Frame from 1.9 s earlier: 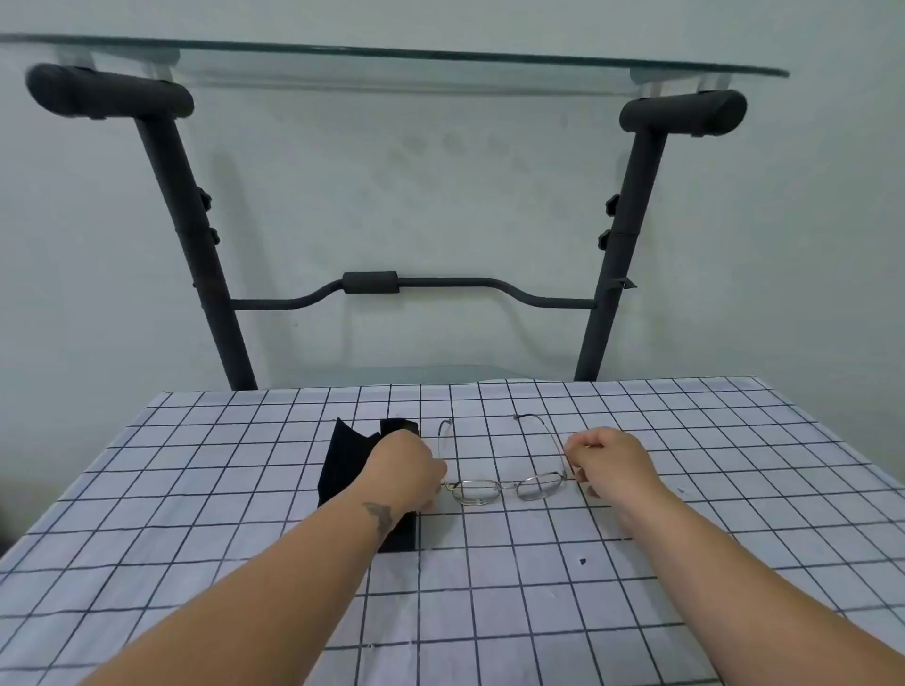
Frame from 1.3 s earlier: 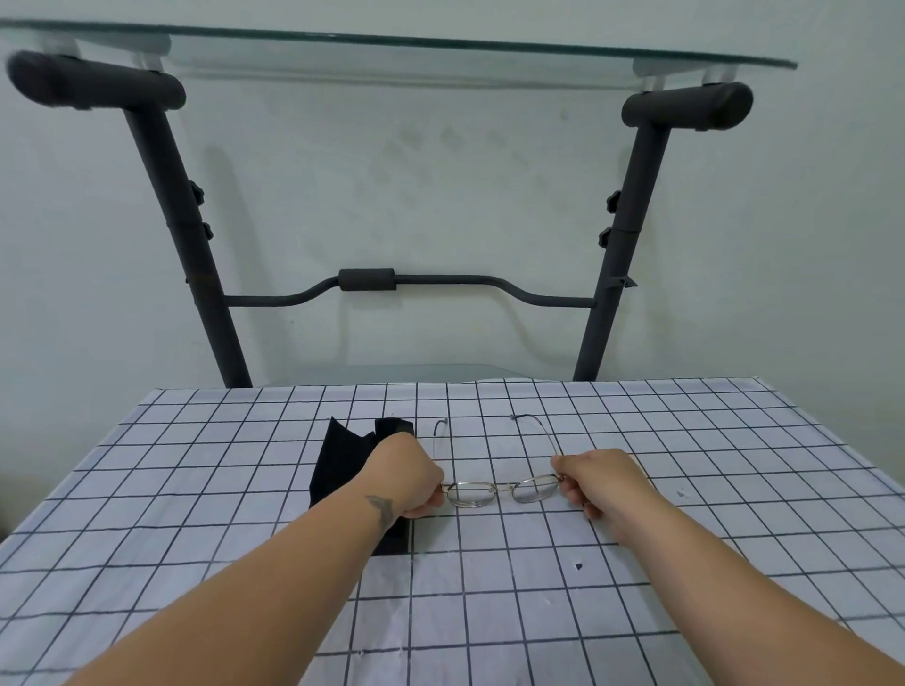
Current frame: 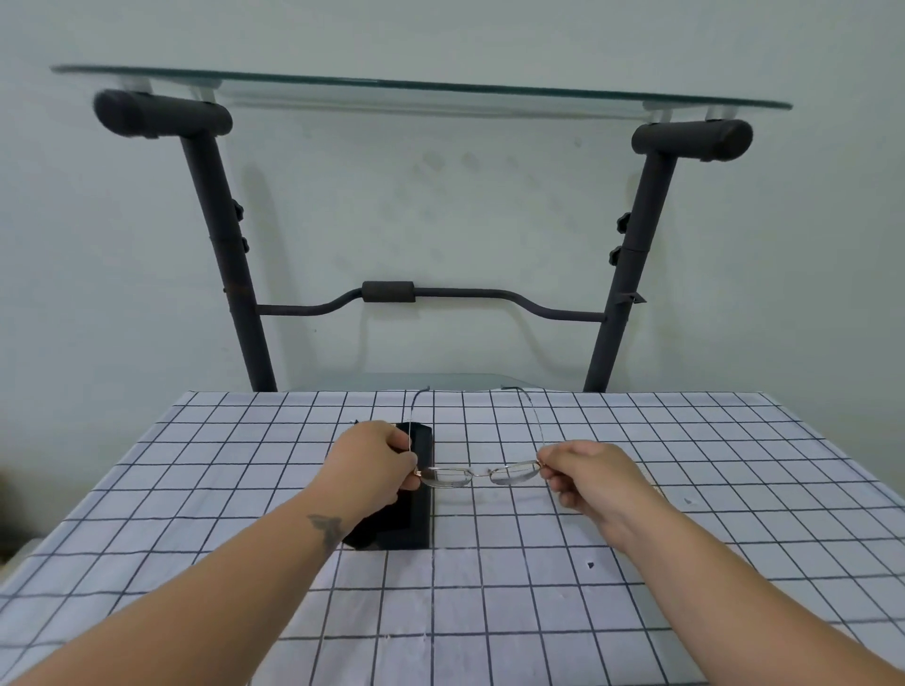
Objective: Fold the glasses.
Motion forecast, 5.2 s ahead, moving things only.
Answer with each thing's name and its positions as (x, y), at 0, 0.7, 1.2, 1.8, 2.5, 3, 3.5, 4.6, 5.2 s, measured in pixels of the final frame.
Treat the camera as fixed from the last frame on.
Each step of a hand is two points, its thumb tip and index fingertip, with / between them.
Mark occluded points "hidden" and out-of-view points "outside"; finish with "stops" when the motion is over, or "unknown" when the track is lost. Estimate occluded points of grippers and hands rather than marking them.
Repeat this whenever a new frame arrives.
metal-framed glasses: (479, 472) (422, 469) (417, 473) (413, 474) (414, 470) (417, 471) (417, 469) (410, 467) (405, 472)
left hand: (407, 453)/(413, 446) (342, 455)/(362, 435) (337, 454)/(364, 434) (337, 454)/(372, 445) (337, 454)/(350, 469) (342, 457)/(355, 469) (339, 458)/(359, 468) (328, 444)/(341, 451) (326, 443)/(339, 449)
right hand: (539, 455)/(534, 460) (493, 449)/(488, 454) (490, 448)/(486, 452) (494, 450)/(488, 448) (496, 446)/(489, 445) (498, 450)/(491, 447) (501, 451)/(494, 448) (494, 459)/(483, 453) (488, 476)/(474, 471)

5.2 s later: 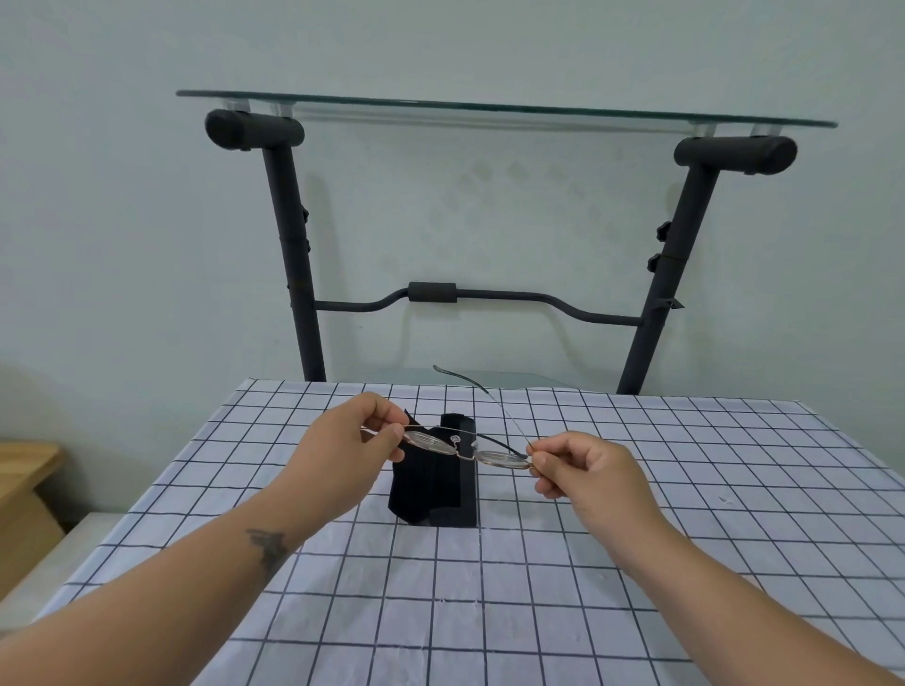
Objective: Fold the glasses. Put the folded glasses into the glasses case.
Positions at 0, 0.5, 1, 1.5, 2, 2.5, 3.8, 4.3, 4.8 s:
metal-framed glasses: (467, 450) (463, 456) (461, 462) (462, 465) (467, 473) (476, 487) (484, 515) (491, 520) (498, 518)
left hand: (394, 422)/(406, 428) (395, 423)/(405, 428) (394, 427)/(406, 432) (393, 432)/(407, 438) (412, 446)/(429, 454) (413, 471)/(430, 494) (398, 463)/(404, 482) (403, 480)/(394, 506) (391, 482)/(386, 506)
right hand: (538, 459)/(526, 453) (533, 468)/(521, 465) (530, 478)/(519, 476) (529, 479)/(518, 479) (536, 474)/(520, 476) (546, 458)/(528, 458) (489, 513)/(487, 519) (494, 517)/(491, 523) (501, 515)/(500, 523)

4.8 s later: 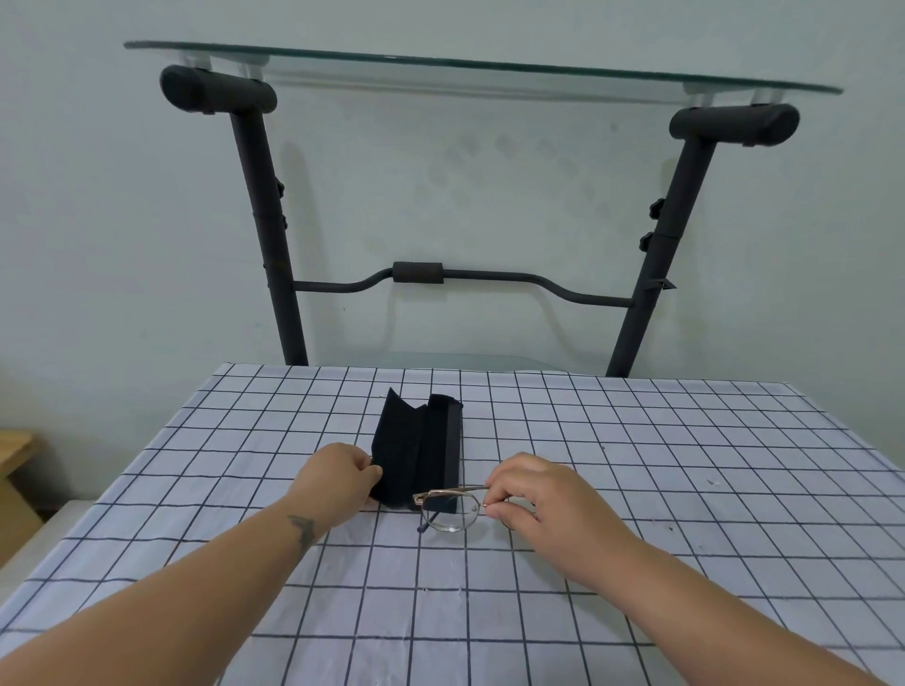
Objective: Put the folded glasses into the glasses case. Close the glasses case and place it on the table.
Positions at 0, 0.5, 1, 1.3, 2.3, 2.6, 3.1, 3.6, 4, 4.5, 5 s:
metal-framed glasses: (482, 505) (480, 492) (472, 494) (471, 498) (471, 503) (470, 503) (470, 472) (471, 454) (472, 452) (477, 450) (487, 448)
black glasses case: (419, 453) (435, 454) (456, 494) (463, 491) (468, 475) (467, 476) (462, 458) (461, 442) (463, 443) (471, 442) (489, 444)
left hand: (373, 468)/(368, 493) (373, 449)/(381, 467) (401, 441)/(409, 457) (408, 435)/(416, 452) (404, 420)/(416, 433) (403, 423)/(412, 439) (389, 417)/(399, 440) (385, 413)/(393, 433) (390, 414)/(398, 436) (407, 420)/(416, 437) (447, 447)/(446, 445)
right hand: (486, 503)/(485, 510) (493, 491)/(486, 493) (483, 488)/(476, 489) (481, 494)/(476, 497) (485, 497)/(476, 498) (486, 493)/(474, 496) (545, 433)/(567, 413) (506, 460)/(473, 448) (503, 458)/(477, 444) (509, 453)/(487, 440) (522, 441)/(500, 422)

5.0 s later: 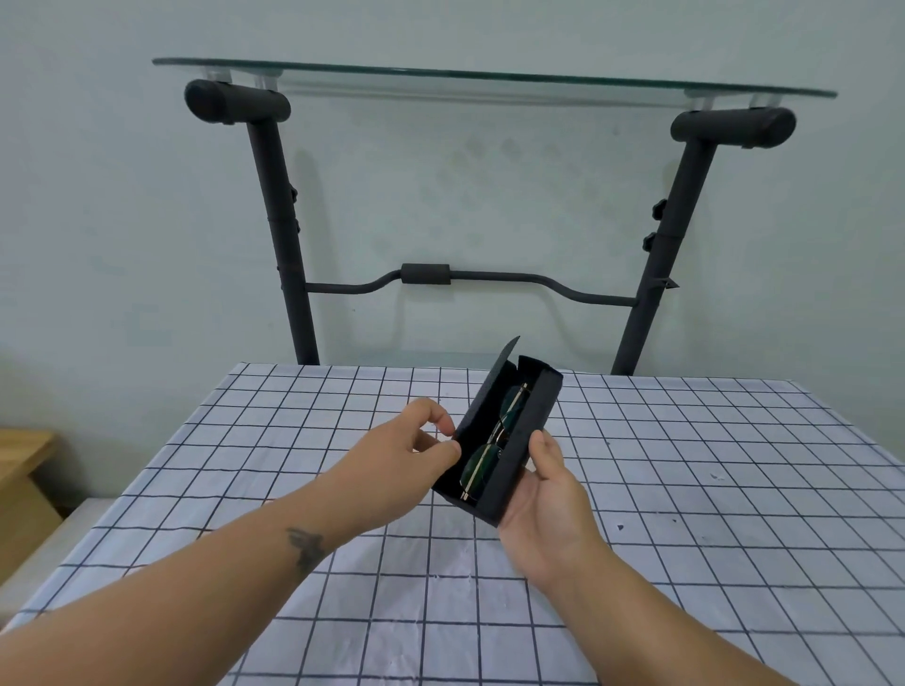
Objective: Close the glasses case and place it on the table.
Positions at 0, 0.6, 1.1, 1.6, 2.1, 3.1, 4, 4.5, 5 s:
black glasses case: (498, 434) (502, 434) (504, 435) (504, 436) (505, 436) (502, 431) (470, 427) (468, 413) (471, 423)
left hand: (457, 438)/(456, 436) (491, 457)/(492, 414) (494, 465)/(495, 414) (493, 467)/(495, 415) (500, 472)/(499, 415) (476, 491)/(454, 440) (417, 446)/(399, 397) (418, 431)/(405, 399) (414, 434)/(410, 408)
right hand: (529, 434)/(508, 416) (522, 426)/(498, 404) (522, 424)/(500, 400) (523, 427)/(500, 401) (524, 430)/(499, 407) (520, 414)/(512, 403) (525, 437)/(542, 417) (520, 425)/(532, 397) (520, 436)/(529, 405)

